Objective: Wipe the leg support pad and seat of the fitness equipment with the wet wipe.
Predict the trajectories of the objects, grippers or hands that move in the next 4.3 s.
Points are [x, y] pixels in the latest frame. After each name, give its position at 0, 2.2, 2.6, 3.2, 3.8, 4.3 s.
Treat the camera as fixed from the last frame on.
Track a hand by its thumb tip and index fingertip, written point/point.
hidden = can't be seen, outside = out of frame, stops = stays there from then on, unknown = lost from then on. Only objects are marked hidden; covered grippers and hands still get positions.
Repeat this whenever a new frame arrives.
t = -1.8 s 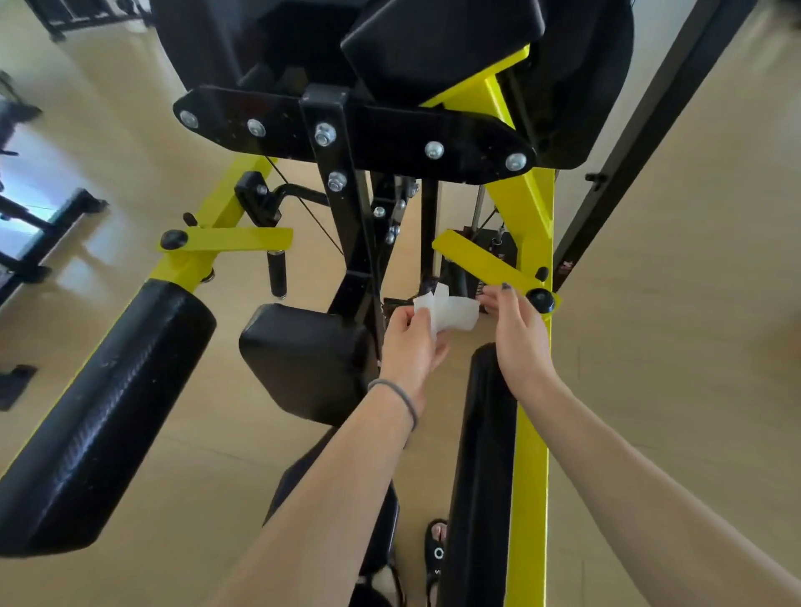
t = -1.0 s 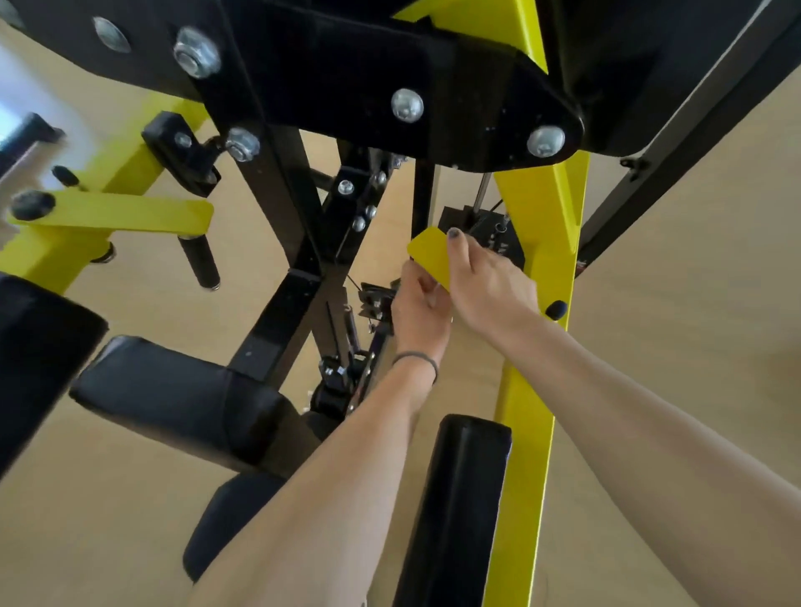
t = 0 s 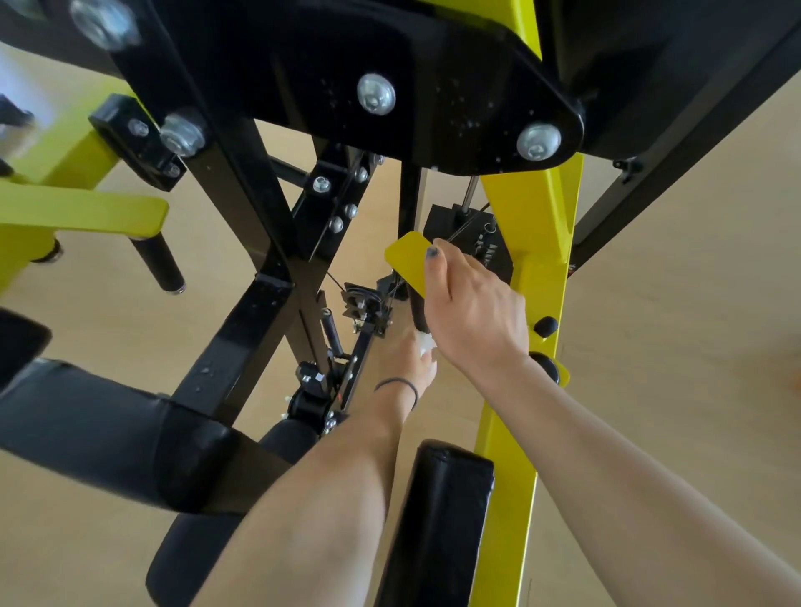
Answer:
white wet wipe: [425, 342] [474, 180] [402, 151] [282, 104] [308, 39] outside
left hand: [424, 358]/[417, 349] [473, 185]/[479, 170] unknown
right hand: [438, 248]/[432, 251] [610, 94]/[543, 75] unknown

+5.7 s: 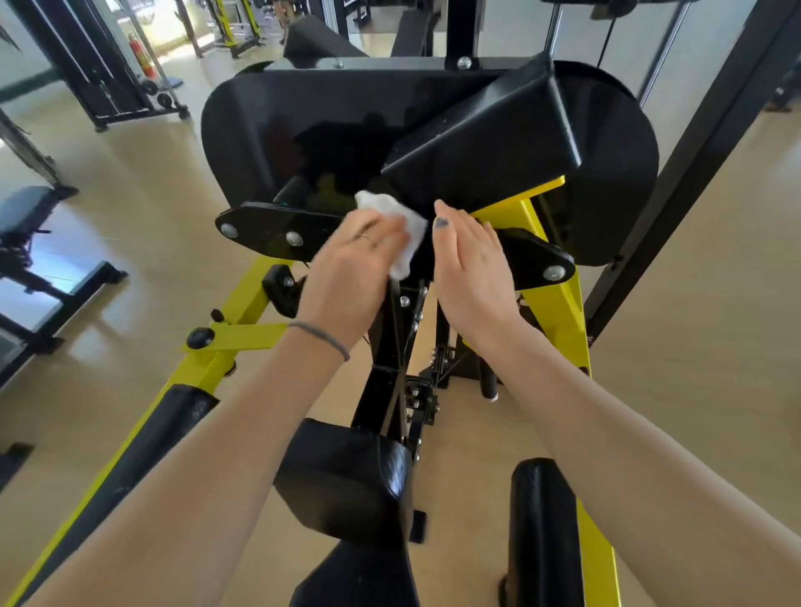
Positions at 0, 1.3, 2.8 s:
white wet wipe: [398, 225] [375, 236] [378, 293]
left hand: [387, 249]/[398, 227] [363, 230]/[366, 204] [370, 277]/[355, 271]
right hand: [448, 221]/[439, 200] [402, 204]/[397, 192] [378, 209]/[381, 223]

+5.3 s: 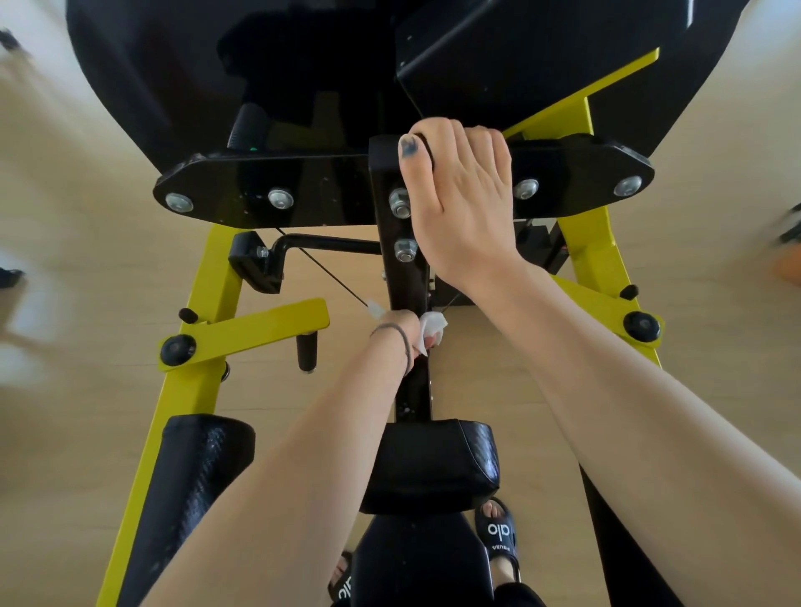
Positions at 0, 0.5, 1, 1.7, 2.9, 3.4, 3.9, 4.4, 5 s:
white wet wipe: hidden [449, 354] [425, 353] [428, 412] [434, 402] [424, 339] [395, 345] [364, 216] [370, 199]
right hand: [427, 139]/[417, 149] [425, 139]/[415, 151] [425, 140]/[414, 147] [422, 140]/[417, 147] [422, 141]/[417, 147] [423, 142]/[417, 146] [423, 141]/[418, 149] [420, 145]/[418, 149] [412, 117]/[407, 155]

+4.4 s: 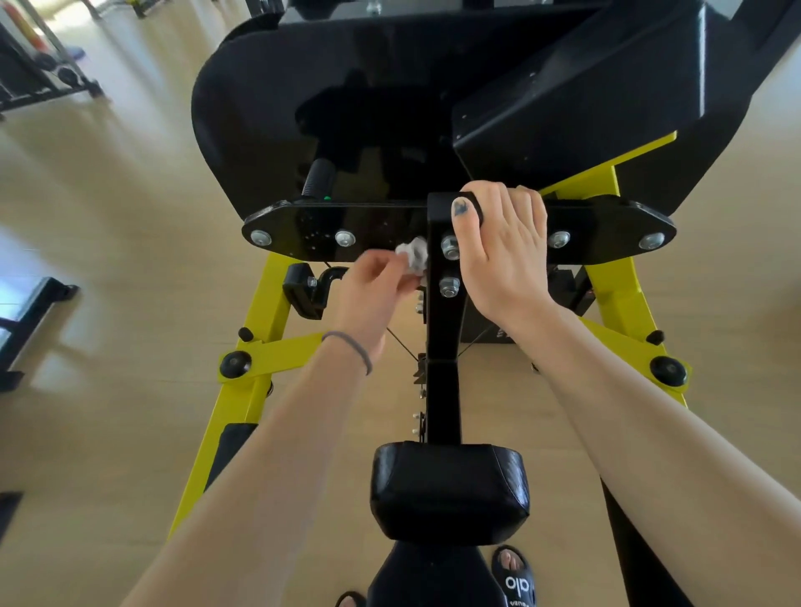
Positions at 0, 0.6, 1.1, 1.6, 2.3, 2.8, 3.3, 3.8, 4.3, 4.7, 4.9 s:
white wet wipe: [413, 255] [420, 242] [422, 253] [421, 256] [380, 253] [387, 258] [382, 255] [299, 232] [326, 202] [336, 239] [334, 246]
left hand: [405, 264]/[408, 269] [413, 247]/[425, 247] [416, 263]/[430, 269] [418, 273]/[427, 282] [377, 255]/[381, 253] [367, 252]/[381, 251] [371, 261]/[368, 260] [299, 243]/[300, 242] [318, 197]/[329, 215] [321, 226]/[324, 235] [313, 234]/[315, 240]
right hand: [471, 201]/[465, 203] [466, 180]/[457, 208] [434, 156]/[422, 206] stops

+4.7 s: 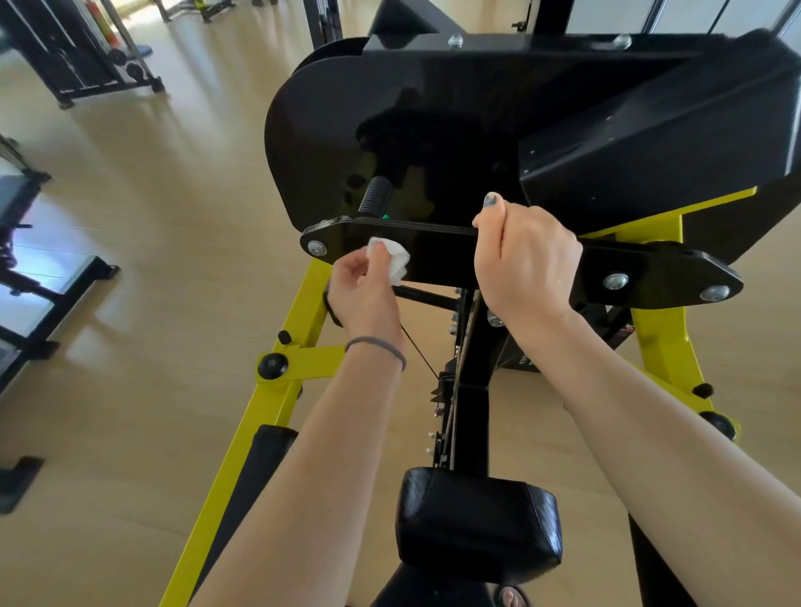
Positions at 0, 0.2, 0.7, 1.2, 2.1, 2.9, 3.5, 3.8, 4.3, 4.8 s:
white wet wipe: [390, 258] [387, 264] [342, 270] [345, 206] [436, 202] [560, 179] [568, 150] [711, 109] outside [763, 90]
left hand: [378, 244]/[378, 252] [369, 250]/[370, 256] [326, 262]/[329, 266] [338, 210]/[341, 215] [428, 211]/[428, 224] [552, 144]/[541, 150] [558, 130]/[564, 131] [714, 81]/[733, 71] outside [784, 175]/[757, 163]
right hand: [504, 192]/[485, 238] [504, 193]/[484, 236] [503, 193]/[484, 236] [504, 193]/[486, 235] [509, 191]/[481, 233] outside outside outside outside outside/[740, 167]

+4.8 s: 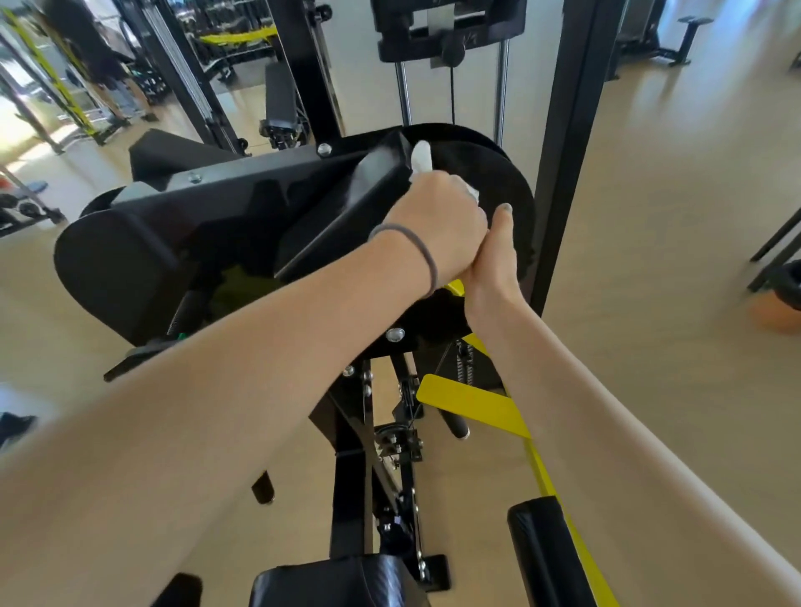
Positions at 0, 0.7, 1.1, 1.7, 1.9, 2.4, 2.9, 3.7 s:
white wet wipe: [428, 165] [362, 206] [348, 227] [345, 256] [410, 216] [394, 245] [324, 269] [192, 478]
left hand: [469, 223]/[459, 214] [359, 211]/[344, 180] [346, 220]/[335, 225] [352, 282]/[356, 281] [420, 246]/[421, 255] [386, 218]/[393, 229] [317, 247]/[307, 252] [172, 452]/[173, 456]
right hand: [498, 211]/[448, 219] [462, 213]/[453, 241] [458, 210]/[451, 243] [461, 212]/[445, 240] [467, 209]/[423, 230] [477, 198]/[447, 215] [456, 209]/[446, 228] [239, 445]/[256, 407]

